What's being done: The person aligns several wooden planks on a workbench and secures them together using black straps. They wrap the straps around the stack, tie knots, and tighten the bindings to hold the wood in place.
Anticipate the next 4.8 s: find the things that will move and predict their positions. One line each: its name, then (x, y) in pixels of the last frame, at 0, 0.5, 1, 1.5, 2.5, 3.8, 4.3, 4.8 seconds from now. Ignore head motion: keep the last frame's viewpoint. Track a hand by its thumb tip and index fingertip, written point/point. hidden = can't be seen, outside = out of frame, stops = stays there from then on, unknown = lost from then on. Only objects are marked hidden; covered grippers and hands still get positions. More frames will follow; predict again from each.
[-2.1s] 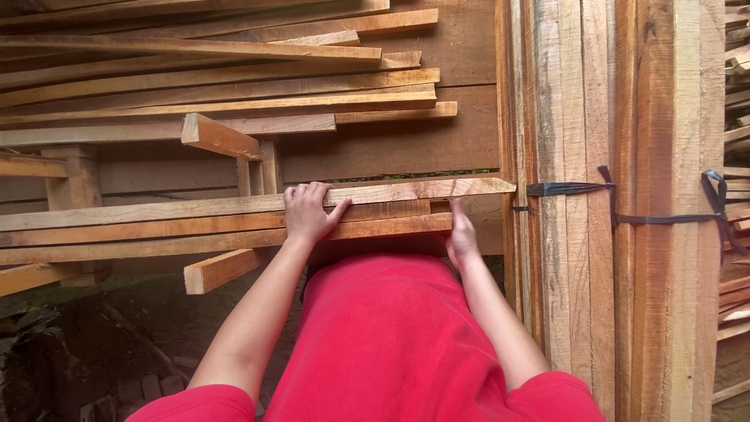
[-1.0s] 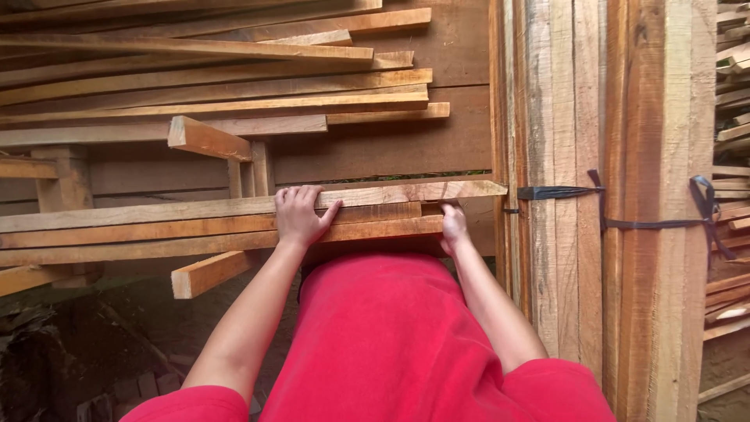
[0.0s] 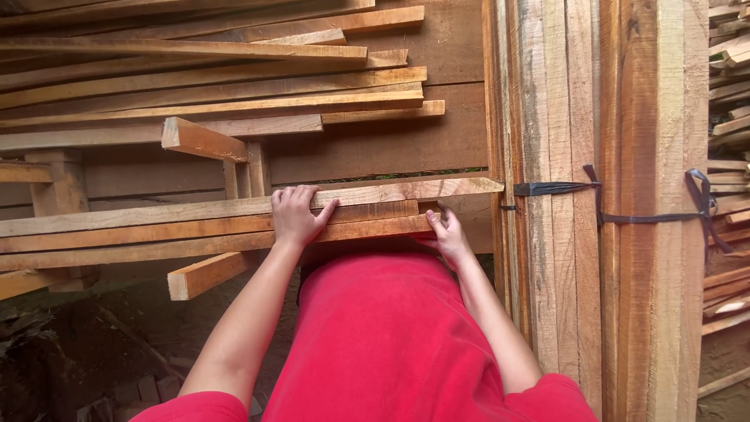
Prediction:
left hand: (335, 202)/(320, 191) (337, 200)/(321, 188) (335, 200)/(321, 188) (340, 203)/(325, 188) (335, 199)/(323, 190) (320, 191)/(305, 190) stops
right hand: (432, 210)/(441, 203) (435, 210)/(438, 201) (429, 206)/(436, 205) (413, 208)/(419, 204) (436, 203)/(433, 199) (451, 184)/(458, 174) (462, 182)/(472, 172) (473, 178)/(473, 174)

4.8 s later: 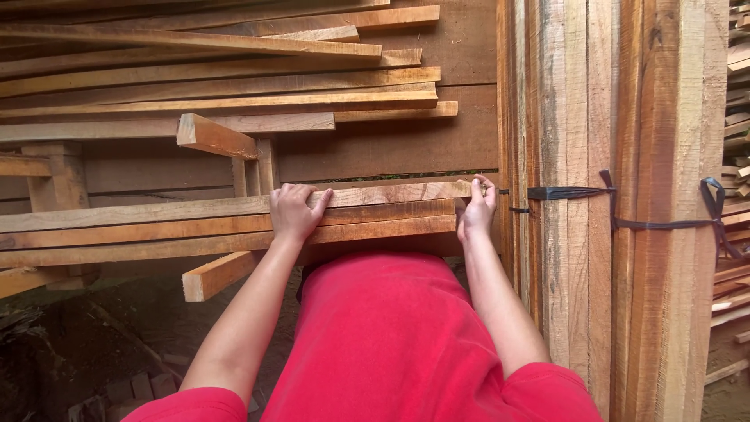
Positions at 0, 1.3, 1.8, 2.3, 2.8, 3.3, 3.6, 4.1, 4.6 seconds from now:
left hand: (330, 193)/(316, 193) (326, 198)/(319, 194) (342, 206)/(324, 191) stops
right hand: (481, 181)/(481, 177) (457, 184)/(447, 186) (441, 201)/(454, 200) (457, 200)/(460, 198) (458, 200)/(453, 195) (465, 200)/(455, 198) (466, 202)/(457, 199) (439, 218)/(452, 219) (453, 211)/(462, 211)

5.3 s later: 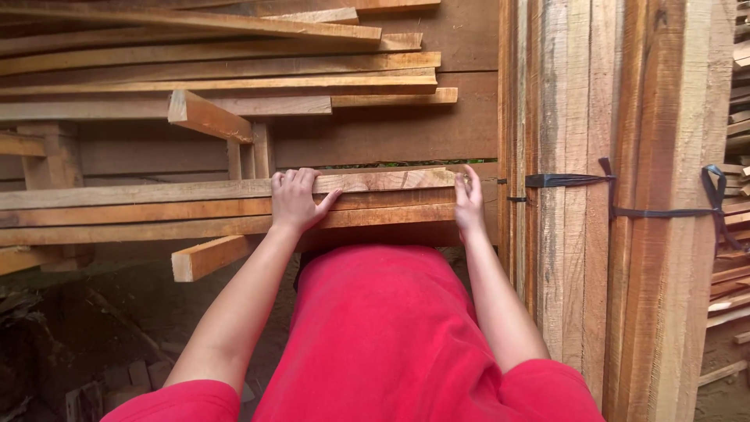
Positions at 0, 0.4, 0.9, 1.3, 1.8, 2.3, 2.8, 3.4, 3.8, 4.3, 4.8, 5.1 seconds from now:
stack of long wooden planks: (185, 211) (184, 213) (187, 211) (183, 217) (174, 212) (135, 201) (126, 207) (130, 199) (114, 186) (126, 188) (118, 188) (120, 188)
left hand: (338, 193)/(320, 176) (335, 188)/(314, 176) (324, 172)/(311, 170) (212, 151)/(206, 162) (180, 186)/(170, 189) (148, 191)/(142, 176) (66, 217)/(120, 236) (65, 187)/(113, 211) (40, 176)/(95, 201) (133, 221)/(102, 163) (144, 221)/(106, 162) (145, 221)/(106, 162)
right hand: (456, 172)/(463, 166) (452, 168)/(445, 166) (444, 169)/(442, 161) (451, 167)/(450, 160) (303, 143)/(297, 128) (91, 165)/(132, 158) (114, 197)/(139, 165) (168, 220)/(135, 178) (156, 217)/(125, 163) (156, 220)/(126, 166) (116, 220)/(105, 166) (116, 217)/(103, 166)

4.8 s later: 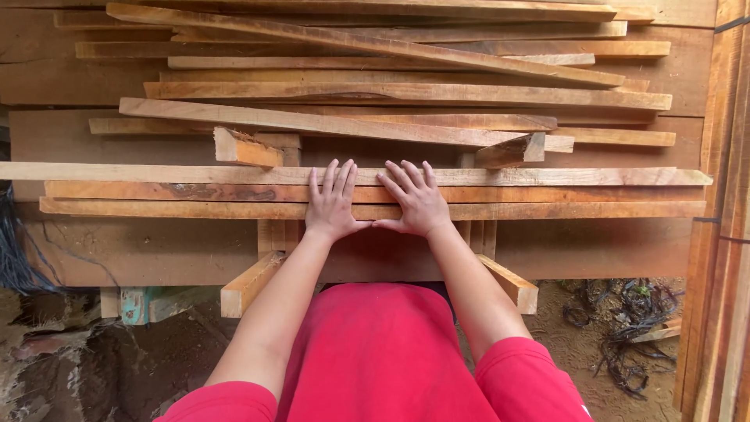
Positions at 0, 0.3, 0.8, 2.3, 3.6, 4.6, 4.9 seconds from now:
stack of long wooden planks: (369, 193) (368, 196) (365, 194) (385, 188) (368, 164) (395, 154) (395, 154)
left hand: (371, 226)/(353, 167) (367, 226)/(354, 167) (366, 220)/(355, 163) (355, 225)/(353, 167) (150, 227)/(143, 206) (40, 254)/(37, 246) (69, 248)/(66, 241)
right hand: (375, 225)/(378, 173) (375, 223)/(378, 173) (376, 220)/(380, 172) (369, 222)/(373, 173) (141, 208)/(157, 180) (69, 241)/(85, 230) (77, 232)/(74, 233)

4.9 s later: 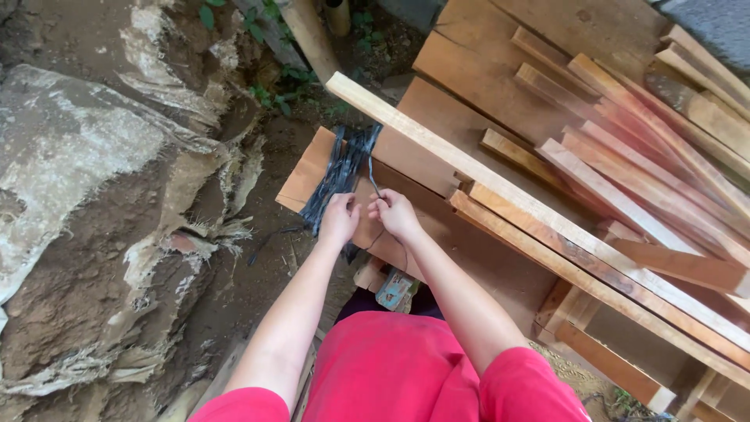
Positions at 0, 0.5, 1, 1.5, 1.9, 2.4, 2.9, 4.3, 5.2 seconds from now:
stack of long wooden planks: (629, 288) (629, 288) (629, 288) (639, 298) (667, 320) stops
black plastic strap: (376, 190) (432, 193) (586, 236) (576, 238) (570, 224) (551, 279) (560, 274) (549, 245) (562, 235)
left hand: (358, 209)/(354, 199) (355, 207)/(350, 202) (511, 220)/(506, 202) (569, 255)/(549, 220) (486, 257)/(479, 249) (487, 250)/(496, 245) (494, 269)/(497, 260) (533, 244)/(549, 254) (551, 239)/(560, 238)
right hand: (379, 202)/(371, 199) (459, 201)/(441, 206) (573, 200)/(564, 203) (584, 223)/(574, 221) (571, 207)/(562, 204) (532, 235)/(535, 233) (558, 209)/(560, 216) (572, 235)/(569, 231) (603, 216)/(591, 217)

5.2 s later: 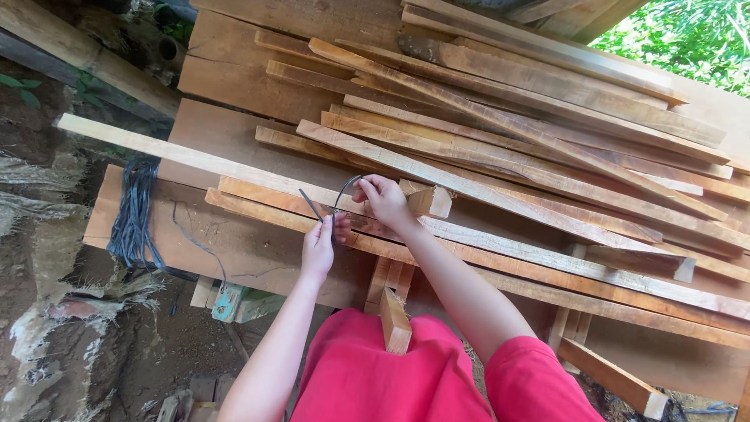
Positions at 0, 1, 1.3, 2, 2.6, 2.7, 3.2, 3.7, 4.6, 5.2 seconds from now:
black plastic strap: (335, 211) (341, 214) (331, 187) (340, 184) (354, 162) (353, 164) (352, 183) (359, 221) (335, 217) (315, 275)
left hand: (327, 218)/(343, 213) (335, 203)/(349, 196) (336, 204)/(351, 200) (354, 196)/(361, 198) (343, 186)/(346, 179) (345, 187)/(354, 175) (354, 198)/(369, 211) (343, 292)/(344, 316) (316, 260)/(320, 262) (352, 251)/(354, 249)
right hand: (363, 181)/(354, 186) (355, 184)/(346, 187) (363, 158)/(351, 163) (347, 187)/(338, 188) (356, 175)/(348, 180) (355, 172)/(344, 180) (353, 154)/(338, 163) (356, 135)/(340, 137) (335, 205)/(338, 202) (343, 174)/(363, 200)

